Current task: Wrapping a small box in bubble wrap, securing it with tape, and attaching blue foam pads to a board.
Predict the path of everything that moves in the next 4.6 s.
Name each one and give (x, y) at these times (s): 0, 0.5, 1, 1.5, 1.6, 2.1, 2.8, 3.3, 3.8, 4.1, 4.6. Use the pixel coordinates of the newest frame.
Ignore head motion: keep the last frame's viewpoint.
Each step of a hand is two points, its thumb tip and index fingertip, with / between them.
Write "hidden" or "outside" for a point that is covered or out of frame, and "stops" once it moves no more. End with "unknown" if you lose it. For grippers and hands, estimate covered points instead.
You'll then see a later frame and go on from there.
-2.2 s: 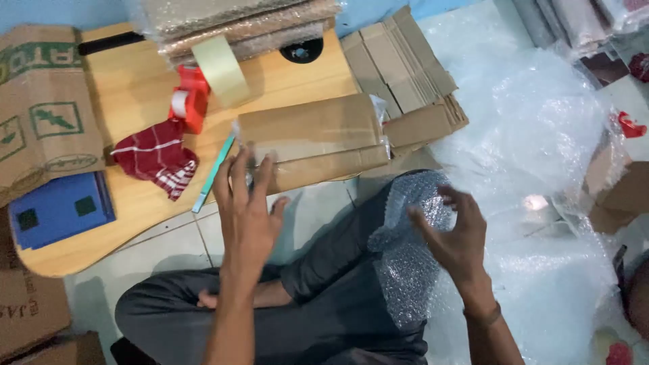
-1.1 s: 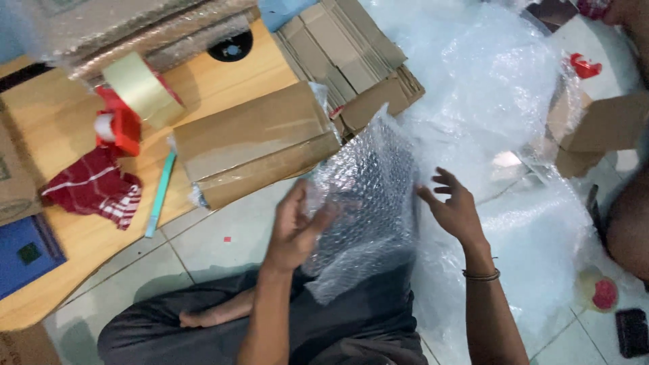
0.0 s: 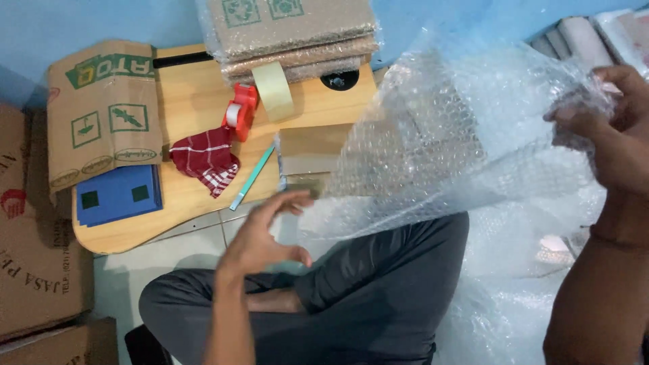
flat brown cardboard box: (340, 160) (355, 164) (254, 223) (168, 303) (183, 303) (350, 221) (312, 212) (292, 209) (364, 160) (341, 162) (326, 162)
bubble wrap sheet: (451, 142) (426, 130) (383, 124) (352, 134) (353, 129) (325, 108) (321, 113) (338, 110) (363, 96) stops
left hand: (308, 266)/(307, 195) (337, 204)/(330, 142) (282, 293)/(262, 192) (108, 333)/(138, 286) (155, 345)/(185, 281) (337, 285)/(357, 193) (305, 263)/(319, 187) (284, 284)/(299, 181) (361, 215)/(377, 132) (335, 209)/(354, 135) (328, 208)/(343, 141)
right hand: (570, 117)/(594, 78) (494, 92)/(505, 43) (461, 31)/(458, 27) (363, 36)/(371, 10) (363, 33)/(371, 7) (334, 16)/(352, 28) (333, 134)/(328, 118) (392, 177)/(323, 134) (426, 110)/(423, 92) (447, 120)/(452, 102) (362, 206)/(357, 186)

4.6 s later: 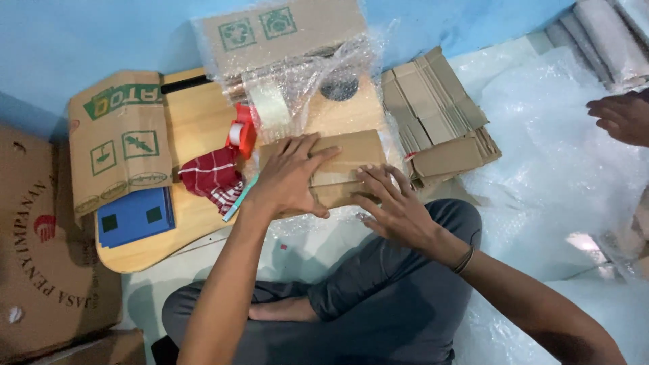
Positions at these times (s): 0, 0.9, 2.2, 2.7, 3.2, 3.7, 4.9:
flat brown cardboard box: (324, 172) (333, 178) (337, 180) (341, 176) (341, 177) (338, 177) (334, 164)
left hand: (324, 220)/(338, 152) (291, 146)/(291, 144) (281, 228)/(271, 214) (310, 219)/(313, 216) (303, 222)/(308, 226) (300, 225)/(307, 223) (298, 211)/(304, 205)
right hand: (362, 216)/(353, 196) (379, 212)/(377, 208) (374, 219)/(380, 209) (376, 222)/(367, 217) (372, 220)/(366, 219) (367, 220)/(363, 217) (367, 199)/(362, 196)

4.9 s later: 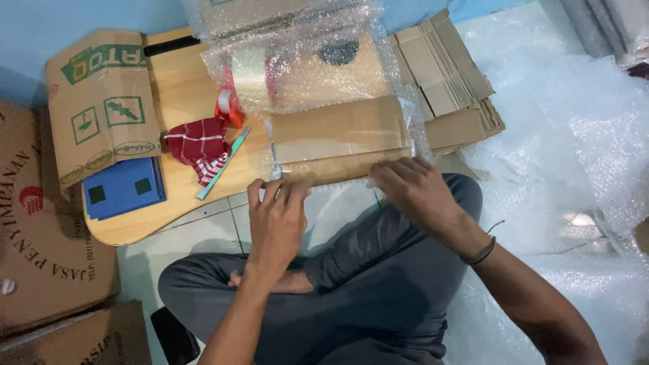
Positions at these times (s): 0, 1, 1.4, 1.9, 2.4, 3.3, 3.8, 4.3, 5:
bubble wrap sheet: (319, 96) (318, 95) (315, 96) (318, 97) (328, 95) (339, 129) (332, 135) stops
left hand: (303, 190)/(309, 184) (297, 156)/(273, 151) (343, 172)/(327, 168) (334, 179)/(330, 171) (307, 67)/(279, 6) (324, 170)/(334, 160) (324, 176)/(331, 167) (319, 176)/(327, 166) (314, 185)/(318, 180)
right hand: (375, 177)/(370, 173) (363, 139)/(374, 127) (360, 142)/(369, 123) (347, 188)/(346, 170) (359, 183)/(349, 165) (356, 163)/(355, 158) (365, 172)/(373, 153) (396, 163)/(384, 158) (388, 182)/(389, 172)

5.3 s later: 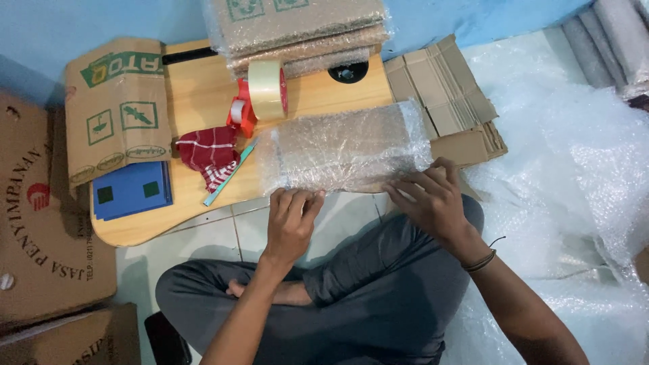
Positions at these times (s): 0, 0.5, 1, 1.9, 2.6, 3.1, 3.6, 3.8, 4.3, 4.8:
flat brown cardboard box: (348, 148) (344, 155) (345, 164) (333, 201) (337, 180) (334, 178) (328, 175) (328, 163) (338, 128) (347, 143)
bubble wrap sheet: (346, 148) (342, 155) (345, 164) (333, 201) (337, 180) (334, 178) (326, 174) (326, 163) (338, 128) (347, 143)
red tape dispenser: (241, 109) (241, 109) (241, 109) (241, 109) (241, 109) (245, 107) (182, 105) (169, 110) (215, 140) (264, 167)
left hand: (312, 193)/(326, 192) (310, 196)/(319, 197) (308, 195)/(320, 197) (266, 188)/(312, 177) (293, 153)/(304, 133) (255, 129)/(239, 108) (189, 131)/(161, 105) (182, 136)/(144, 105) (223, 170)/(193, 129) (269, 188)/(248, 156)
right hand: (389, 185)/(394, 183) (369, 190)/(366, 153) (383, 192)/(371, 167) (400, 196)/(378, 179) (380, 163)/(367, 140) (374, 158)/(367, 138) (371, 154)/(367, 132) (383, 142)/(375, 121) (382, 148)/(378, 145) (374, 197)/(373, 181)

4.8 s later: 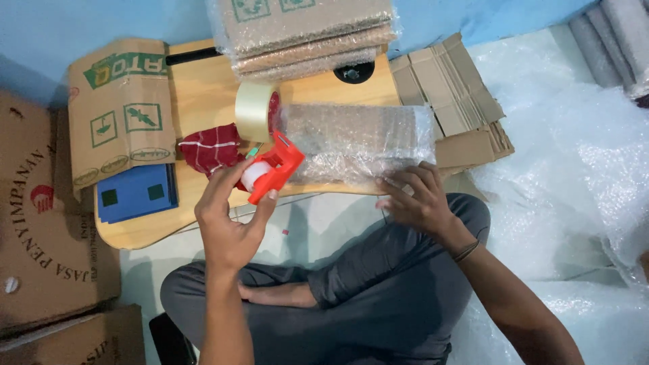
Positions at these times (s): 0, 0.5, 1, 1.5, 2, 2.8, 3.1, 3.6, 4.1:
red tape dispenser: (272, 168) (298, 187) (311, 200) (308, 201) (306, 206) (325, 218) (324, 216) (327, 224) (216, 188)
small piece of clear tape: hidden hidden hidden hidden (354, 206) (361, 216) (360, 216) (362, 221) (399, 207)
left hand: (276, 190)/(255, 157) (298, 208)/(284, 176) (298, 217)/(309, 186) (282, 209)/(306, 184) (289, 210)/(301, 188) (309, 224)/(315, 200) (313, 225)/(315, 200) (316, 231)/(318, 207) (215, 200)/(199, 177)
right hand: (379, 198)/(378, 182) (378, 198)/(381, 196) (331, 203)/(327, 187) (345, 209)/(344, 210) (371, 207)/(374, 214) (364, 213)/(382, 225) (361, 212)/(381, 225) (361, 212)/(378, 228) (402, 201)/(396, 215)

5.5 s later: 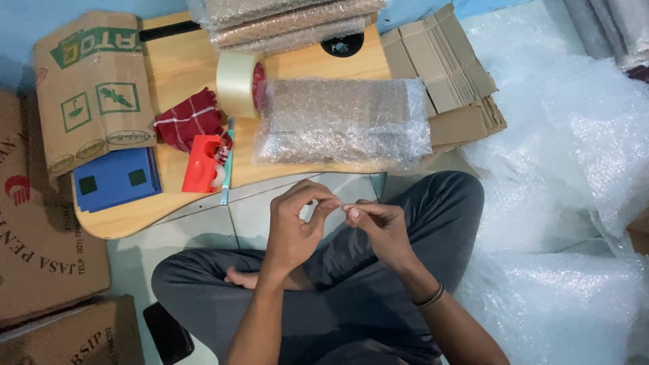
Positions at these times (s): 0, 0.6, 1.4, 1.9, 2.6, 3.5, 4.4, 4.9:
flat brown cardboard box: (343, 121) (340, 122) (338, 130) (348, 125) (348, 116) (333, 118) (340, 113) (341, 107)
bubble wrap sheet: (343, 121) (340, 122) (338, 130) (348, 125) (348, 116) (333, 118) (340, 113) (341, 107)
small piece of clear tape: (342, 207) (311, 195) (346, 188) (366, 154) (352, 172) (356, 152) (366, 137) (364, 127)
left hand: (334, 196)/(338, 204) (307, 192)/(303, 192) (348, 184)/(342, 193) (366, 151)/(359, 165) (343, 168)/(349, 171) (360, 155)/(363, 158) (372, 142)/(372, 144) (370, 127)/(352, 152)
right hand: (351, 211)/(345, 211) (377, 163)/(364, 137) (415, 165)/(377, 154) (403, 152)/(373, 156) (403, 148)/(374, 153) (413, 159)/(362, 134) (418, 152)/(376, 124) (414, 141)/(382, 112)

